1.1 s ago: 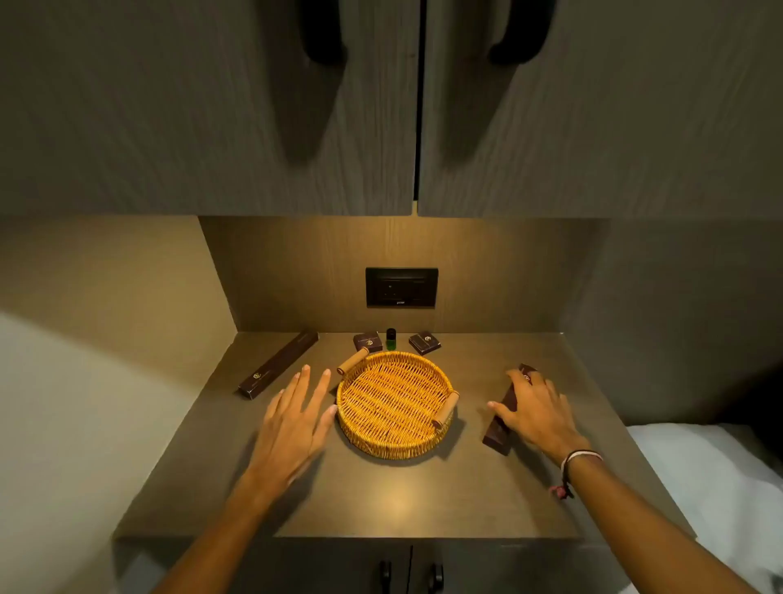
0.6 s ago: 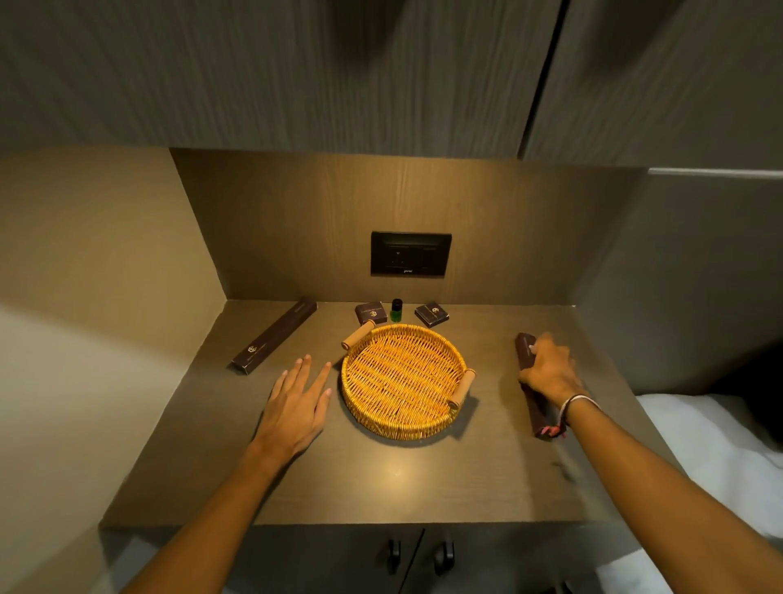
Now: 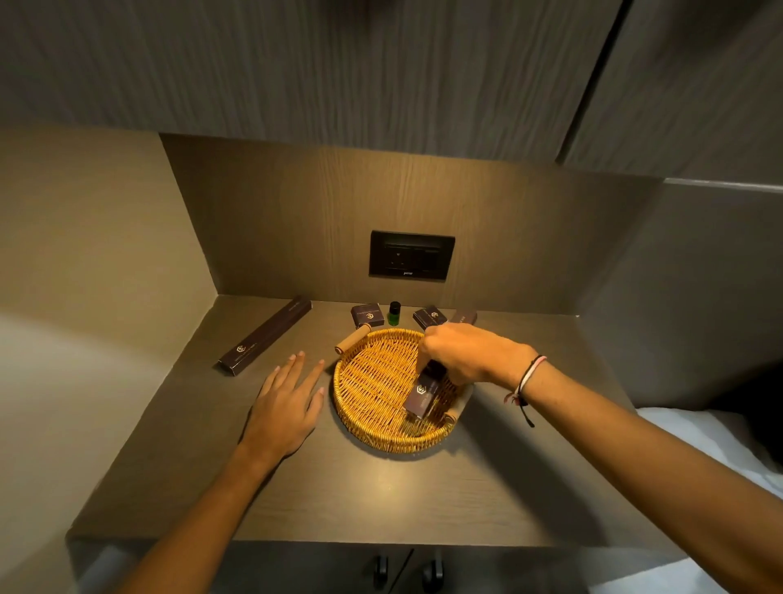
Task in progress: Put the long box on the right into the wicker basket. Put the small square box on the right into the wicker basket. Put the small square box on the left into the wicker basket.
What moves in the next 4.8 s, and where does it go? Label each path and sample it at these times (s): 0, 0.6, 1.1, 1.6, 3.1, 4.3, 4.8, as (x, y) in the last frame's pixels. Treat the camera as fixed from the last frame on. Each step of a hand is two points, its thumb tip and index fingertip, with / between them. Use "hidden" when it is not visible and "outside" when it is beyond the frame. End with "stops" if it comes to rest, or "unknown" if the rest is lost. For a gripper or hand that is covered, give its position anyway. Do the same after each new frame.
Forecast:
long dark brown box: (440, 365) (441, 384) stops
small square brown box: (429, 317) (429, 317) (421, 316) (402, 332) (382, 415) stops
small square brown box: (367, 315) (367, 315) (367, 315) (367, 315) (354, 313) (392, 386) (397, 390)
right hand: (440, 375)/(419, 368) (426, 358)/(422, 353) (419, 330)/(425, 314) (396, 358)/(391, 322) (365, 319)/(363, 297) (400, 395)/(383, 368) (396, 311)/(398, 287)

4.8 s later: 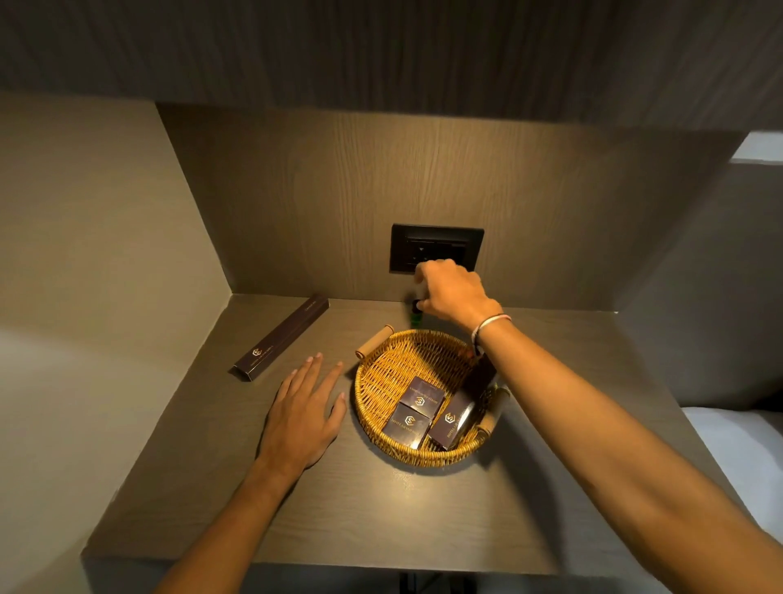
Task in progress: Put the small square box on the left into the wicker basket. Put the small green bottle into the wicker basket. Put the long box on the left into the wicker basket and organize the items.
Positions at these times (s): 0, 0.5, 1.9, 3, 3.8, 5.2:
small green bottle: (417, 312) (426, 303) (449, 354) stops
long dark brown box: (281, 337) (281, 337) (281, 337) (331, 294) (404, 347) (392, 370)
left hand: (339, 395)/(337, 364) (340, 395)/(336, 363) (340, 395)/(336, 363) (329, 332)/(317, 316) (396, 373)/(388, 351) (383, 370)/(386, 353)
right hand: (420, 310)/(422, 284) (431, 307)/(430, 293) (489, 274)/(482, 275) (525, 384)/(536, 360) (526, 384)/(536, 360) (480, 408)/(490, 404)

